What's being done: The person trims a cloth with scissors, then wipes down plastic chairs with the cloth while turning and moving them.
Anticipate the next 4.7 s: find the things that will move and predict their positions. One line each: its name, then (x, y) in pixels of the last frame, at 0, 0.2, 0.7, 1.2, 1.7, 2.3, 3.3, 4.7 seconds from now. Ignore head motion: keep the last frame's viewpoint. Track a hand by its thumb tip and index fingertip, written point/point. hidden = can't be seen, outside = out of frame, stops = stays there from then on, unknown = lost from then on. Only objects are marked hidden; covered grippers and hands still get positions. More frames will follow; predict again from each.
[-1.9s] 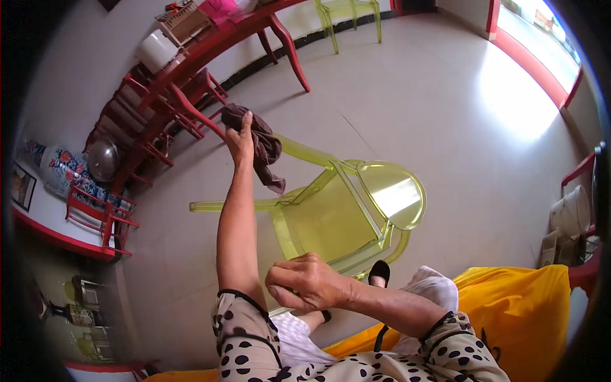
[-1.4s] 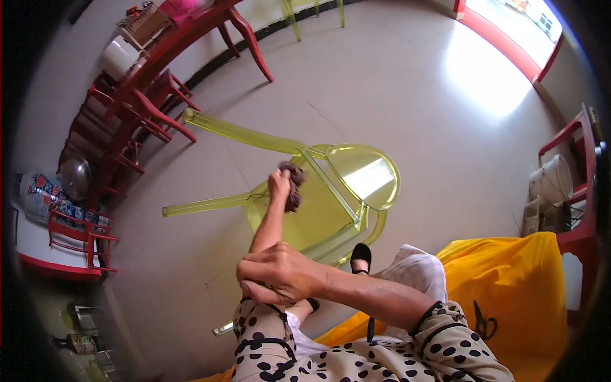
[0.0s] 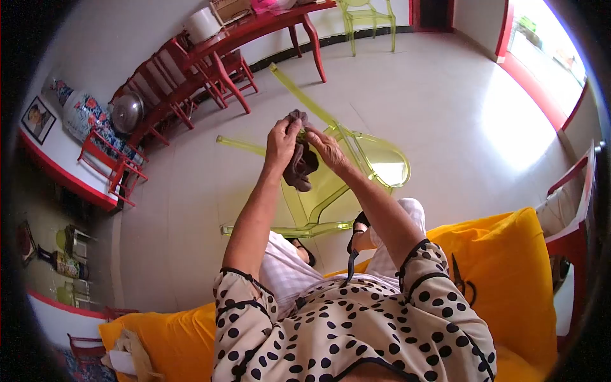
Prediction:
dark brown cloth: (300, 158) (300, 159) (302, 176) (306, 161) (300, 160) (293, 165) (307, 167) (318, 178)
translucent green plastic armchair: (323, 183) (325, 179) (325, 183) (350, 179) (352, 175) (349, 176) (348, 176) (349, 169)
left hand: (298, 120)/(298, 120) (297, 117)/(298, 123) (272, 144)/(287, 146) (319, 133)/(312, 128) (317, 137)/(312, 129) (310, 123)/(299, 126) (310, 127)/(306, 129) (311, 139)/(304, 126)
right hand: (309, 134)/(306, 128) (311, 136)/(308, 133) (312, 138)/(310, 139) (315, 137)/(311, 133) (316, 140)/(311, 137) stops

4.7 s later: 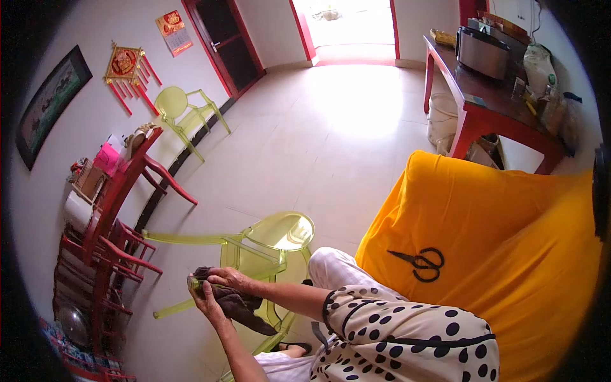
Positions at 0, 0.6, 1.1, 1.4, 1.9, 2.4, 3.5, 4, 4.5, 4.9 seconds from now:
dark brown cloth: (235, 304) (244, 298) (255, 308) (262, 304) (285, 295) (245, 334) outside outside (203, 351) (216, 304)
translucent green plastic armchair: (250, 277) (246, 281) (245, 275) (241, 282) (222, 306) (212, 317) (222, 320) (230, 316) (232, 314) (244, 292)
left hand: (204, 282)/(194, 275) (221, 276)/(217, 274) (233, 279)/(227, 276) (246, 276)/(246, 271) (268, 271)/(264, 271) (214, 329)/(223, 325) (208, 379)/(216, 381) outside (172, 347)/(180, 340) (181, 276)/(192, 276)
right hand: (209, 279)/(207, 278) (223, 268)/(221, 259) (188, 292)/(190, 290) (188, 291)/(189, 290) (189, 288)/(192, 287) (175, 290)/(182, 287) (175, 292)/(182, 288) (179, 287)/(185, 285) (176, 280)/(182, 284) (216, 289)/(205, 273)

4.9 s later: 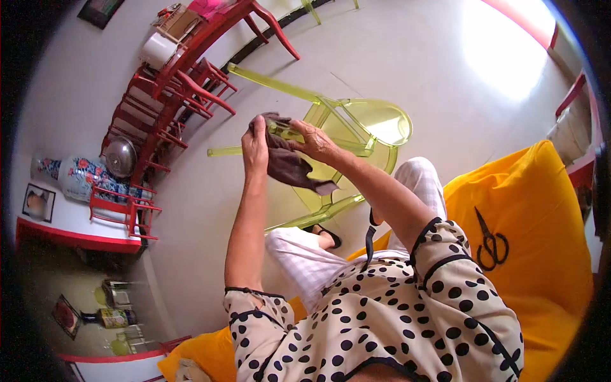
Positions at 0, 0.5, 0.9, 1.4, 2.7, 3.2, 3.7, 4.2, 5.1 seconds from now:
dark brown cloth: (286, 160) (284, 156) (284, 164) (258, 193) (236, 159) (300, 109) (324, 133) (347, 188) (314, 146)
translucent green plastic armchair: (323, 160) (331, 156) (334, 158) (321, 152) (309, 161) (307, 159) (311, 158) stops
left hand: (260, 117)/(274, 120) (291, 116)/(279, 115) (278, 121)/(270, 123) (243, 160)/(242, 161) (216, 132)/(214, 134) (297, 98)/(290, 96) (322, 137)/(321, 128) (347, 165)/(344, 168) (325, 148)/(312, 153)
right hand: (294, 145)/(289, 123) (311, 151)/(314, 133) (307, 155)/(311, 134) (350, 142)/(357, 130) (381, 155)/(387, 159) (382, 158)/(382, 163) (382, 155)/(381, 161) (387, 149)/(393, 151) (387, 155)/(388, 154)

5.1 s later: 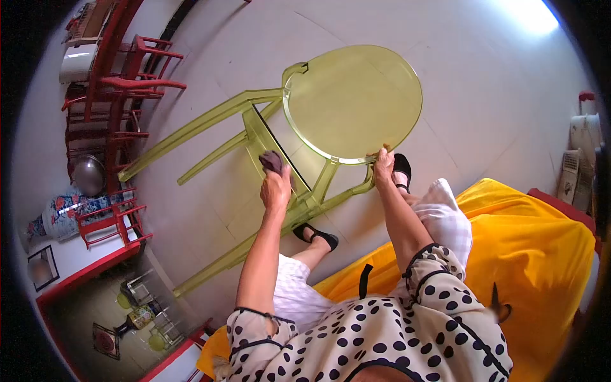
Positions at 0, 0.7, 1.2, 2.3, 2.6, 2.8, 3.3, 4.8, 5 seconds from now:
dark brown cloth: (272, 163) (309, 99) (320, 239) (196, 228) (200, 236) (209, 247) (210, 260) (264, 301) (265, 307)
translucent green plastic armchair: (272, 158) (272, 153) (270, 165) (223, 204) (222, 221) (232, 235) (221, 216) (193, 234) (195, 238)
left hand: (289, 167)/(271, 171) (304, 111)/(300, 101) (322, 237)/(312, 227) (165, 224)/(176, 217) (163, 223)/(172, 220) (170, 234)/(180, 234) (182, 257)/(192, 247) (224, 285)/(221, 272) (241, 298)/(227, 283)
right hand: (383, 148)/(385, 142) (384, 150)/(386, 143) (381, 146)/(388, 139) (243, 10)/(251, 7) unknown

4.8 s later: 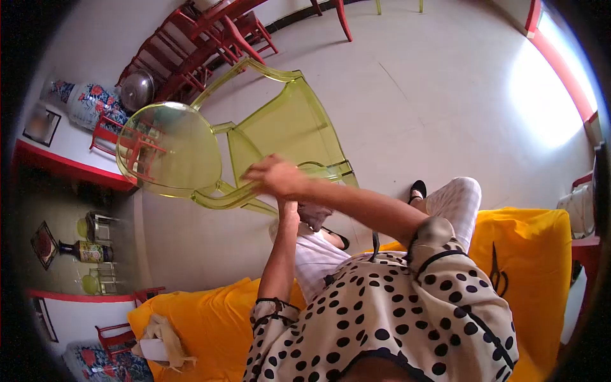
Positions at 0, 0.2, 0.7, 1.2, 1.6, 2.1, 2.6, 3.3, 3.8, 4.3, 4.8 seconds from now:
dark brown cloth: (313, 212) (320, 208) (327, 219) (336, 258) (354, 243) (244, 243) (226, 221) (305, 228) (379, 208) (370, 163) (235, 52)
translucent green plastic armchair: (284, 134) (285, 137) (288, 146) (286, 160) (286, 160) (286, 160) (282, 159) (294, 164) (296, 160) (289, 156) (286, 154)
left hand: (292, 177)/(291, 170) (308, 187)/(301, 172) (317, 199)/(306, 182) (323, 244)/(318, 238) (325, 231)/(325, 223) (196, 228)/(185, 226) (186, 216)/(186, 207) (185, 210)/(170, 207) (257, 191)/(254, 187) (267, 195)/(264, 196) (264, 195)/(261, 197)
right hand: (255, 190)/(243, 179) (340, 167)/(347, 142) (348, 180)/(349, 174) (364, 238)/(365, 239) (357, 198)/(343, 206) (257, 249)/(241, 223) (214, 237)/(204, 222) (315, 240)/(305, 210) (391, 212)/(386, 207) (372, 143)/(370, 145) (218, 50)/(221, 44)

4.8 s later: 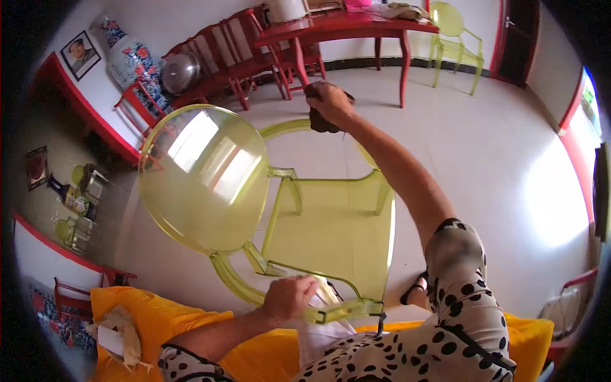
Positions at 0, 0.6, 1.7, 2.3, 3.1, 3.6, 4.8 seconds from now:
dark brown cloth: (324, 113) (324, 127) (394, 235) (404, 285) (370, 303) (374, 322) (361, 333)
translucent green plastic armchair: (329, 231) (328, 226) (336, 233) (334, 235) (356, 243) (368, 238) (343, 184)
left hand: (318, 287)/(311, 284) (314, 283)/(310, 283) (312, 287)/(303, 289) (313, 279)/(304, 274) (312, 291)/(308, 282) (340, 291)/(337, 288) (302, 188)/(291, 189)
right hand: (308, 102)/(312, 95) (319, 129)/(321, 123) (398, 246)/(400, 244) (392, 306)/(387, 295) (375, 315)/(376, 305) (376, 343)/(375, 337) (369, 342)/(361, 337)

